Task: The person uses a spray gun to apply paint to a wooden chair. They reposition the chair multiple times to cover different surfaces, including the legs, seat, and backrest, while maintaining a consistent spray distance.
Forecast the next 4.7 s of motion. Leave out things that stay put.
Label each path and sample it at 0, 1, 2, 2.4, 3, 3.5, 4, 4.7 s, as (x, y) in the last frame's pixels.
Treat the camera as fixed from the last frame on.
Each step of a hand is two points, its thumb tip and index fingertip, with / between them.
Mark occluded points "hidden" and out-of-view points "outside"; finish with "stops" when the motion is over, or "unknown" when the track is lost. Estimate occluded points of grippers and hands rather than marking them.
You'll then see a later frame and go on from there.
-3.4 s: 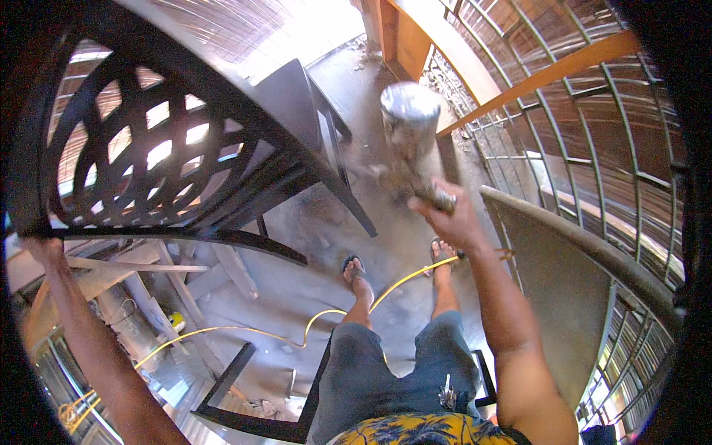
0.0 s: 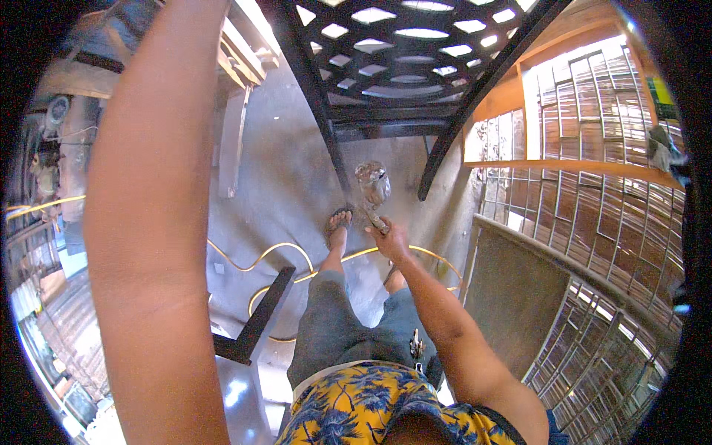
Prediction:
dark wooden chair with lattice backrest: hidden (404, 88) (406, 97) (394, 87) (397, 95) (388, 103) (410, 179) (403, 243)
metal paint spray gun with cup: (373, 198) (494, 191) (451, 190) (393, 170) (371, 177) (372, 215) (419, 260) (558, 369)
right hand: (367, 227)/(377, 220) (459, 204)/(465, 205) (420, 212)/(430, 211) (360, 222)/(375, 225) (352, 214)/(366, 214) (363, 243)/(373, 232) (409, 300)/(416, 289) (526, 385)/(521, 371)

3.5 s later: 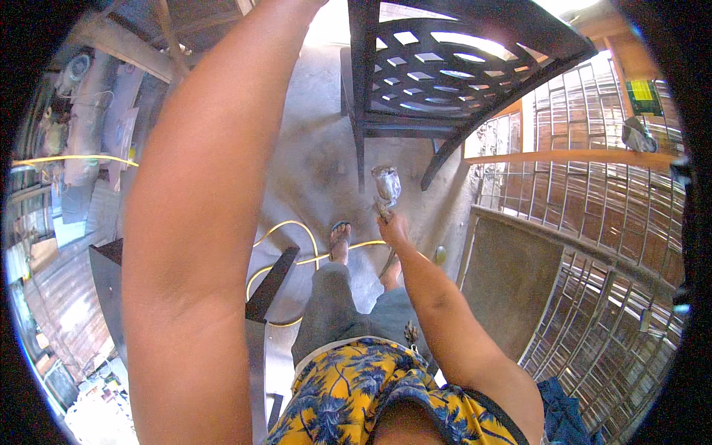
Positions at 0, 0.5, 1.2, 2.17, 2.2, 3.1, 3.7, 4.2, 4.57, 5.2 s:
dark wooden chair with lattice backrest: (428, 87) (429, 126) (419, 169) stops
metal paint spray gun with cup: (385, 195) (432, 230) (563, 315) (591, 298) (589, 298) (560, 290) (498, 299) (542, 300) (447, 306) (532, 308)
left hand: outside (352, 23)/(329, 10) (348, 194)/(336, 163) (307, 310)/(290, 287) (306, 309)/(289, 286) (316, 315)/(300, 296) (310, 325)/(297, 308) (305, 340)/(292, 329) (310, 355)/(298, 346) (309, 345)/(299, 332)
right hand: (375, 219)/(384, 211) (422, 267)/(428, 258) (538, 329)/(531, 319) (559, 321)/(557, 309) (558, 322)/(556, 309) (525, 326)/(523, 315) (455, 342)/(471, 318) (509, 315)/(512, 309) (422, 346)/(432, 330) (497, 311)/(497, 306)

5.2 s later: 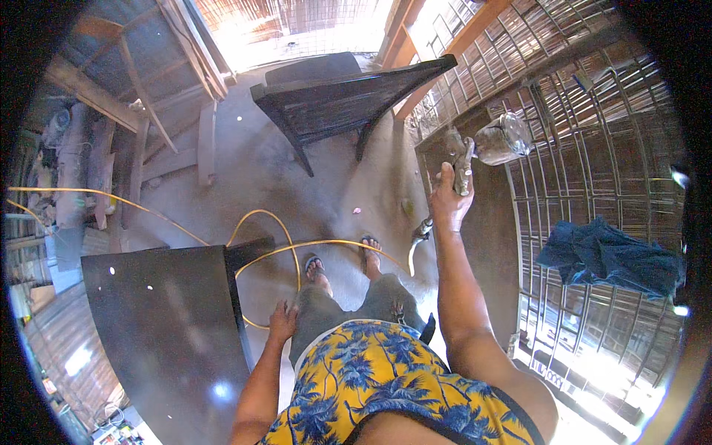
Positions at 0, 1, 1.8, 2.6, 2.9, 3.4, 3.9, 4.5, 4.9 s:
metal paint spray gun with cup: (473, 150) (332, 156) (359, 161) (379, 154) (437, 139) (476, 145) (414, 134) (448, 134) (486, 135)
left hand: (297, 309)/(285, 301) (343, 311)/(326, 301) (343, 309)/(326, 296) (331, 307)/(315, 292) (300, 308)/(283, 301) (301, 305)/(286, 301) (289, 315)/(274, 313) (294, 311)/(278, 308) (295, 313)/(279, 308)
right hand: (440, 166)/(441, 168) (319, 188)/(329, 188) (333, 200)/(345, 197) (353, 193)/(361, 193) (410, 158)/(411, 169) (442, 159)/(444, 159) (396, 154)/(401, 153) (433, 154)/(435, 151) (463, 153)/(462, 154)

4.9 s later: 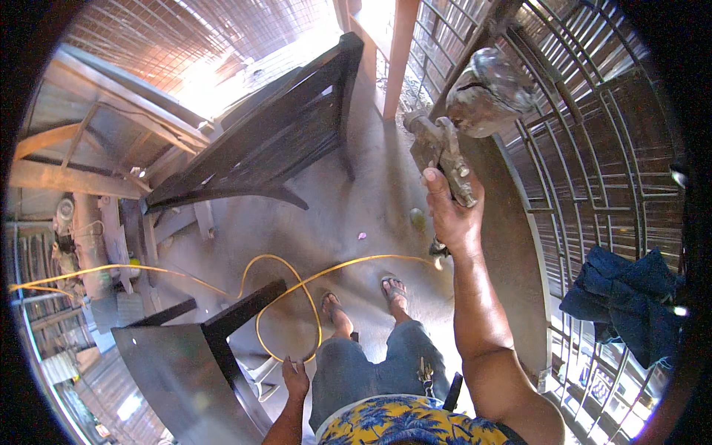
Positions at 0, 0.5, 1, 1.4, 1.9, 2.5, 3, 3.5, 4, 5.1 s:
metal paint spray gun with cup: (456, 131) (321, 187) (365, 166) (290, 203) (371, 168) (316, 194) (392, 155) (306, 204) (375, 168) (360, 180)
right hand: (423, 173)/(428, 171) (315, 236)/(327, 224) (338, 207)/(350, 207) (286, 245)/(299, 245) (343, 203)/(353, 207) (301, 231)/(312, 236) (369, 185)/(374, 189) (302, 237)/(313, 242) (353, 197)/(362, 200) (337, 210)/(349, 209)

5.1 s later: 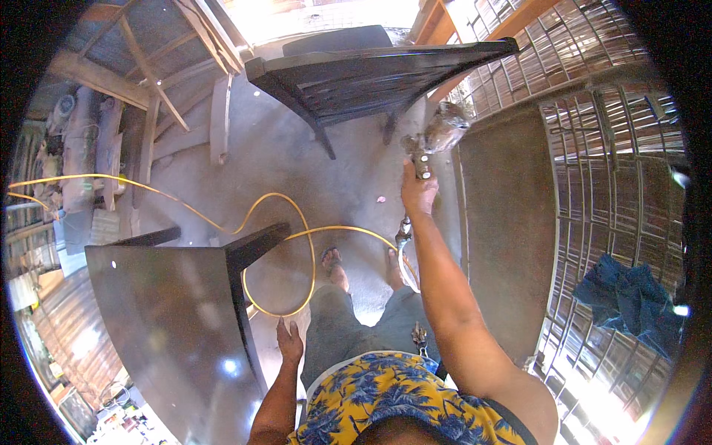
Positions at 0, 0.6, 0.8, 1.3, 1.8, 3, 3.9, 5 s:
dark wooden chair with lattice backrest: (354, 85) (354, 85) (354, 85) (354, 85) (354, 85) (354, 85) (373, 112) (367, 103)
metal paint spray gun with cup: (431, 142) (395, 157) (425, 166) (322, 76) (339, 149) (521, 209) (514, 224) (505, 235)
left hand: (293, 322)/(281, 318) (293, 316)/(283, 310) (301, 305)/(291, 296) (293, 283)/(287, 273) (290, 303)/(284, 292) outside/(328, 20) (413, 88)/(394, 114) (412, 84)/(388, 108)
right hand: (401, 163)/(408, 166) (372, 208)/(383, 205) (378, 236)/(392, 221) (300, 160)/(340, 155) (326, 185)/(343, 182) (507, 240)/(500, 237) (497, 238)/(491, 238) (484, 250)/(479, 251)

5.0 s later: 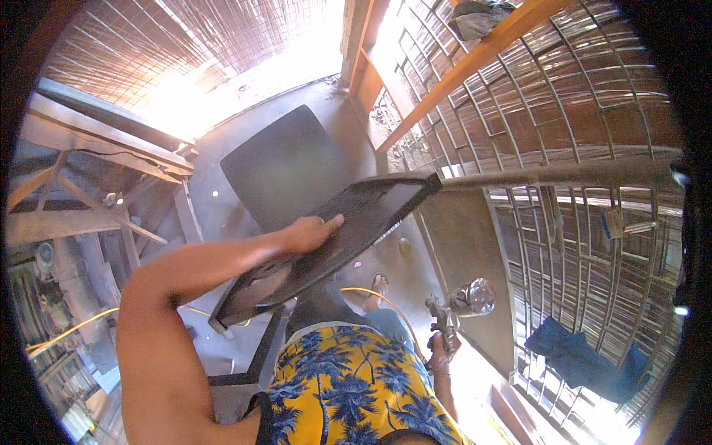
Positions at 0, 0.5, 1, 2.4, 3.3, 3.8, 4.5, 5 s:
dark wooden chair with lattice backrest: (311, 211) (280, 171) (264, 164) (220, 230) (273, 130) (295, 115) (313, 115) (313, 115)
metal paint spray gun with cup: (454, 311) (449, 316) (445, 308) (451, 291) (453, 283) (457, 267) (454, 118) (427, 82)
left hand: (341, 219)/(329, 236) (289, 146)/(300, 173) (245, 133)/(262, 161) (142, 160)/(182, 142) (215, 64)/(252, 59) (229, 49)/(262, 46) (238, 284)/(254, 287) (297, 357)/(302, 363)
right hand: (436, 332)/(434, 328) (430, 333)/(432, 329) (430, 330)/(433, 324) (436, 317)/(438, 317) (431, 309)/(432, 304) (434, 298)/(434, 288) (432, 164)/(434, 153) (409, 114)/(413, 110)

